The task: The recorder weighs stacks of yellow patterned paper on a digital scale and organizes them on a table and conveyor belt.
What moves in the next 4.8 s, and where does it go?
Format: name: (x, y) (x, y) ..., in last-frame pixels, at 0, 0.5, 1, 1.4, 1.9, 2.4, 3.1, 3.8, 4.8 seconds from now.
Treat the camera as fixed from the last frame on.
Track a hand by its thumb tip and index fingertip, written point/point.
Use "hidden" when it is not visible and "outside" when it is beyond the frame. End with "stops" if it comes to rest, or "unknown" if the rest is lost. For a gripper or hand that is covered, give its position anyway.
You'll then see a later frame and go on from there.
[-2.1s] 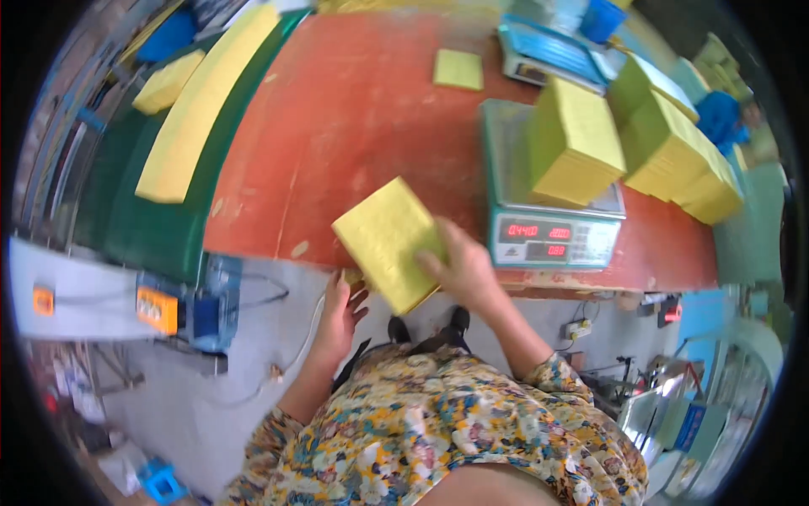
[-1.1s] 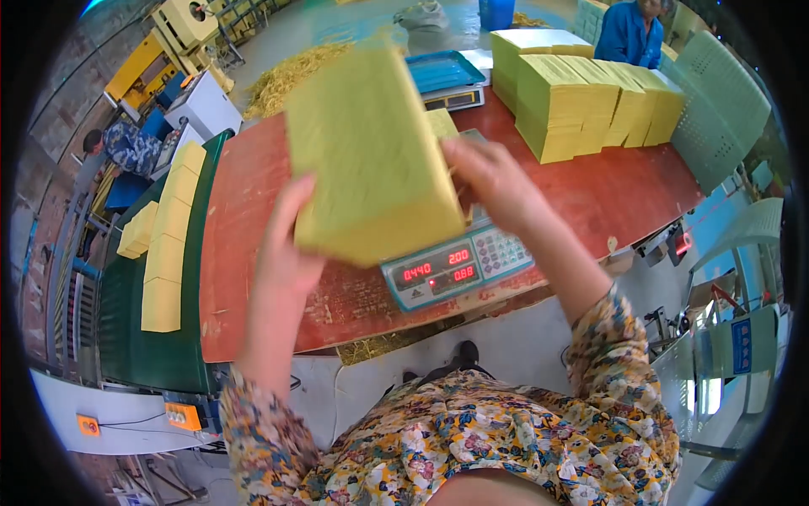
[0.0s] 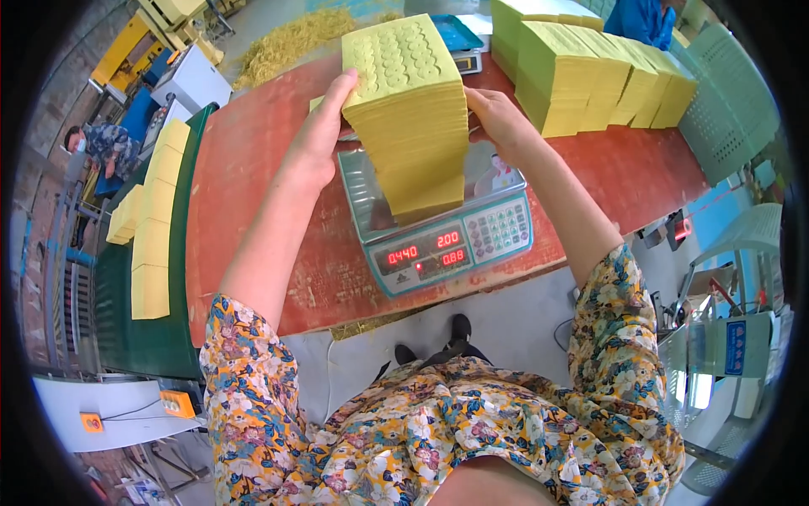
thick stack of yellow patterned paper: (422, 185) (427, 166) stops
thin sheaf of yellow patterned paper: (316, 105) (316, 105) (316, 105) (316, 105) (316, 105) (316, 105) (328, 111) (307, 237) (321, 290)
left hand: (350, 72)/(368, 89) (356, 117)/(381, 105) (303, 243)/(334, 223) (336, 319)/(367, 305) (355, 331)/(383, 315) (311, 221)/(321, 213) (324, 137)/(324, 135) (301, 283)/(302, 277) (315, 314)/(321, 309)
right hand: (455, 87)/(441, 105) (458, 80)/(428, 88) (551, 167)/(518, 161) (531, 291)/(498, 287) (531, 320)/(500, 318) (433, 302)/(409, 310) (387, 296)/(379, 287) (363, 306)/(357, 308) (383, 291)/(377, 288)

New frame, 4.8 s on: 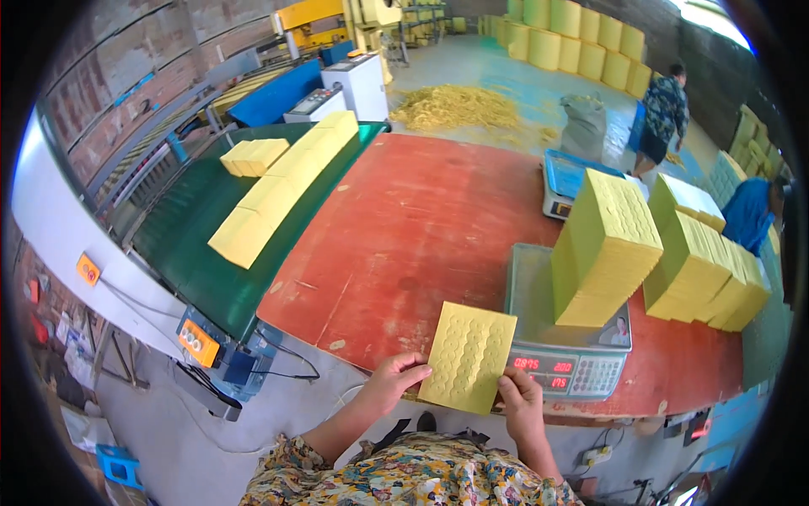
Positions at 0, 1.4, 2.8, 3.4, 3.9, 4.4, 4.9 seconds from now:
thin sheaf of yellow patterned paper: (468, 357) (614, 199) hidden (638, 205) (624, 255) (482, 330) (459, 272)
left hand: (426, 369)/(432, 367) (587, 197)/(576, 210) (477, 284)/(485, 277) (615, 229)/(618, 216) (600, 283)/(606, 280) (448, 332)/(451, 324) (451, 267)/(451, 268)
right hand: (500, 379)/(493, 375) (637, 205)/(636, 195) (646, 330)/(643, 315) (629, 341)/(626, 329) (628, 339)/(606, 322) (502, 351)/(494, 328) (499, 369)/(496, 344)

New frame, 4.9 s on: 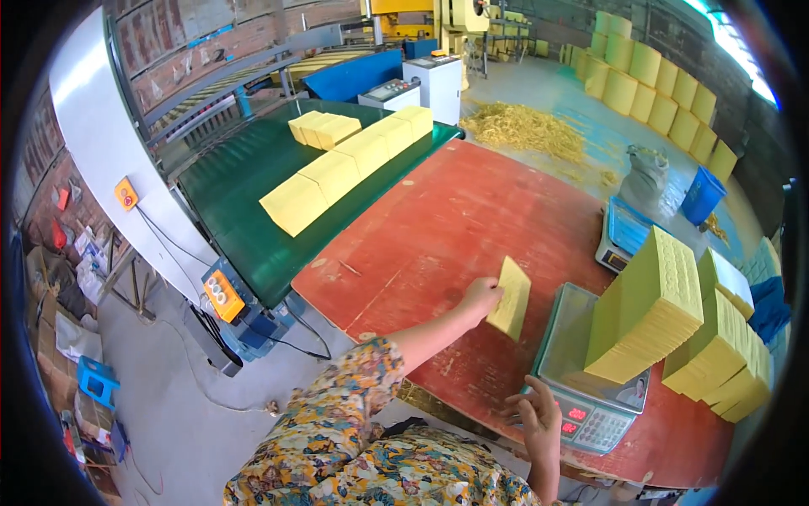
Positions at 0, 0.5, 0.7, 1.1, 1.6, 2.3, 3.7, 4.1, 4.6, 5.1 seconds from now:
left hand: (504, 292)/(503, 293) (474, 292)/(460, 270) (486, 296)/(472, 274) (591, 313)/(592, 296) (634, 254)/(626, 245) (658, 251)/(643, 246) (314, 252)/(287, 244) (309, 238)/(282, 232) (319, 203)/(302, 192) (433, 232)/(438, 232)
right hand: (524, 404)/(528, 379) (527, 427)/(532, 406) (521, 445)/(524, 427) (542, 466)/(542, 450) (586, 445)/(579, 434) (688, 373)/(693, 351) (444, 399)/(443, 379) (439, 399)/(442, 379) stops

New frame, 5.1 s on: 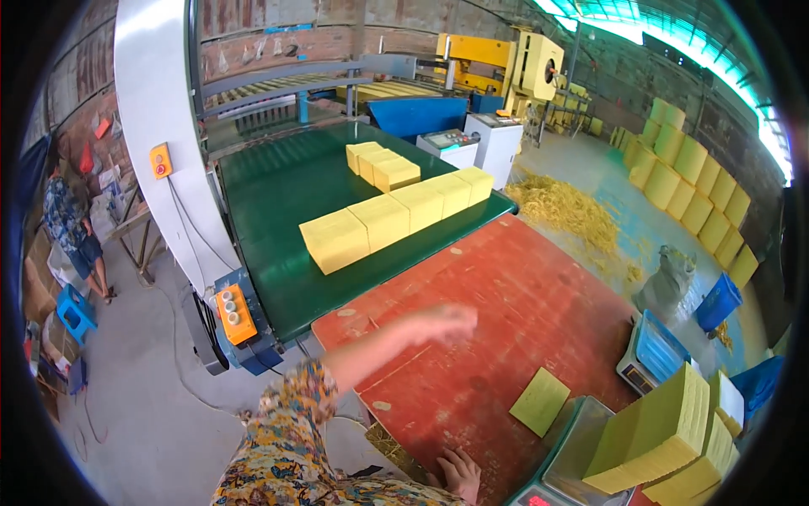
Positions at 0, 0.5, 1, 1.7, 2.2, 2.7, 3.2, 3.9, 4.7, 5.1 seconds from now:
thick stack of yellow patterned paper: (667, 424) (667, 424) (667, 424) (667, 424) (667, 424) (667, 424) (636, 425) (670, 459) hidden hidden
thick stack of yellow patterned paper: (616, 455) (616, 455) (616, 455) (616, 455) (616, 455) (616, 455) (591, 452) (597, 496) outside hidden
left hand: (473, 321)/(474, 317) (435, 423)/(453, 432) (442, 428)/(448, 429) (444, 431)/(446, 431) (544, 446)/(543, 441) (610, 406)/(598, 389) (690, 368)/(679, 375) (672, 425)/(657, 435) (685, 488)/(670, 492) unknown
right hand: (430, 474)/(441, 460) (426, 478)/(439, 462) (429, 475)/(438, 461) outside outside (654, 491)/(648, 485) (662, 406)/(648, 399) outside outside unknown

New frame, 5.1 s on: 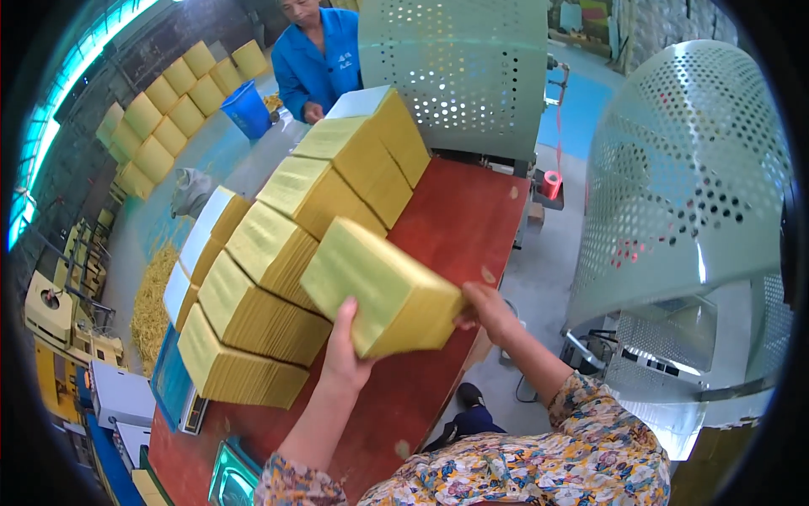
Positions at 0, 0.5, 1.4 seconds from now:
thick stack of yellow patterned paper: (364, 285) (430, 134) (363, 296)
thick stack of yellow patterned paper: (423, 314) (459, 185) hidden
left hand: (346, 300)/(369, 291) (423, 128)/(430, 147) outside
right hand: (467, 284)/(454, 292) (441, 306)/(436, 286) (344, 455)/(332, 461)

